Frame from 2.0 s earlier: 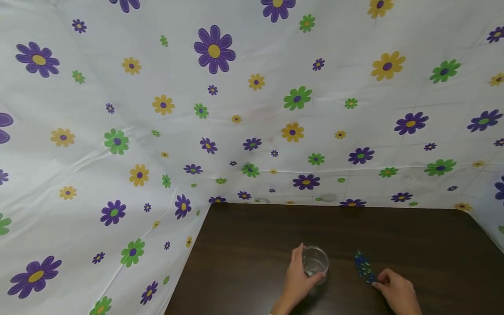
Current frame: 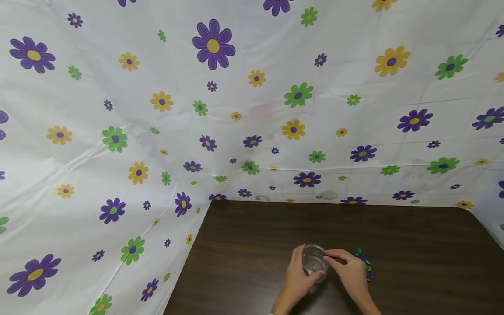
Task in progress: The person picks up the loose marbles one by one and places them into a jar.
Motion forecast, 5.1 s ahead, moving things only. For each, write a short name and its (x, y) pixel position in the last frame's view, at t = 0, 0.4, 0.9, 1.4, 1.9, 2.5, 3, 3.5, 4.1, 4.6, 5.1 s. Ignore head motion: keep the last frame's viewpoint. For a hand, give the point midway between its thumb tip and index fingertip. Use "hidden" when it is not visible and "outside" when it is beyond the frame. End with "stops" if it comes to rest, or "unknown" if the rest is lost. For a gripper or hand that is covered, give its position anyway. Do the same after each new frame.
dark glass marble: (373, 277) (373, 277) (373, 277) (373, 277) (373, 277) (373, 277) (373, 277) (371, 272) (374, 271) (372, 264) (353, 255)
right hand: (329, 256) (325, 259) (323, 259) (325, 258) (343, 256) (371, 261) (381, 273) (378, 275) (381, 274) (381, 265) (360, 257)

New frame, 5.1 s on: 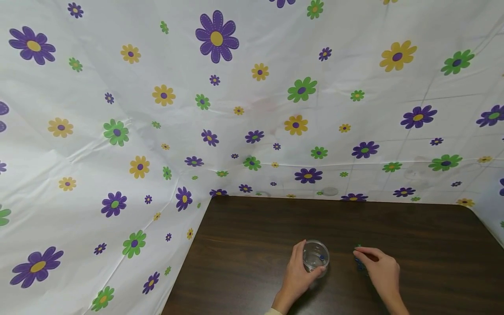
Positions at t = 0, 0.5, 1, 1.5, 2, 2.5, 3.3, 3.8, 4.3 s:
dark glass marble: (354, 250) (330, 248) (321, 251) (319, 252) (318, 253) (318, 254) hidden hidden hidden
right hand: (360, 252) (334, 248) (325, 254) (324, 254) (324, 255) (323, 255) (357, 257) (372, 265) (374, 271)

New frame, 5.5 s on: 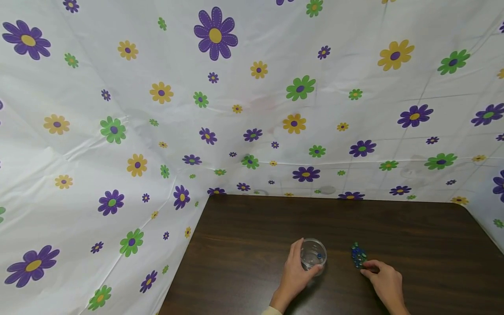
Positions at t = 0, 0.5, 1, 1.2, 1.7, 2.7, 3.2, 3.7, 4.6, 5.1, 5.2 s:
teal glass marble: (362, 268) (362, 268) (362, 265) (360, 260) (345, 250) (320, 249) (319, 249) (318, 250) (309, 252) stops
right hand: (368, 270) (367, 270) (368, 267) (365, 264) (350, 252) (324, 250) (323, 251) (323, 250) (330, 250) (340, 251) (342, 251)

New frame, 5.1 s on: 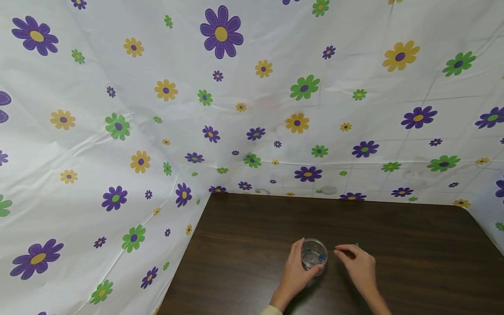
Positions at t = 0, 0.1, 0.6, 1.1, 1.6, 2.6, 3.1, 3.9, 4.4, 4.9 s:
right hand: (341, 251) (343, 252) (359, 254) (369, 257) (374, 260) stops

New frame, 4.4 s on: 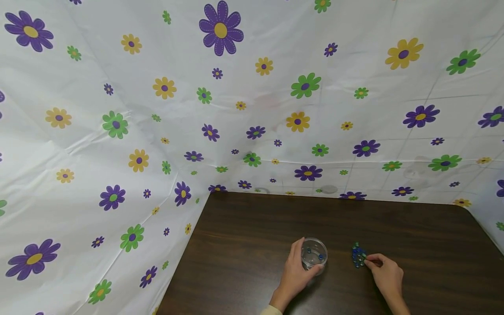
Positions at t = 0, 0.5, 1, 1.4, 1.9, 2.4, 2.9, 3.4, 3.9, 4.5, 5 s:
green glass marble: (365, 260) (365, 260) (365, 259) (368, 259) (367, 255) (355, 247) (337, 244) (323, 248) (318, 250) stops
right hand: (372, 262) (372, 262) (372, 262) (376, 262) (374, 258) (361, 251) (343, 246) (328, 249) (323, 252) stops

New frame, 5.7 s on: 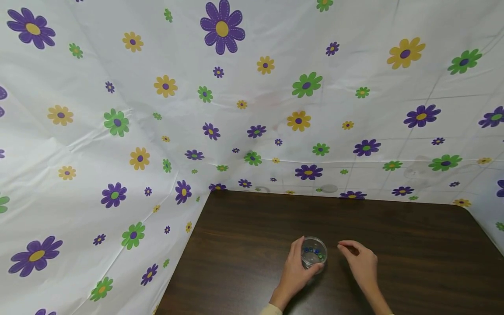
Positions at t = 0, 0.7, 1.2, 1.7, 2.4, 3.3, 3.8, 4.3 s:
right hand: (344, 246) (371, 254) (376, 256) (374, 256) stops

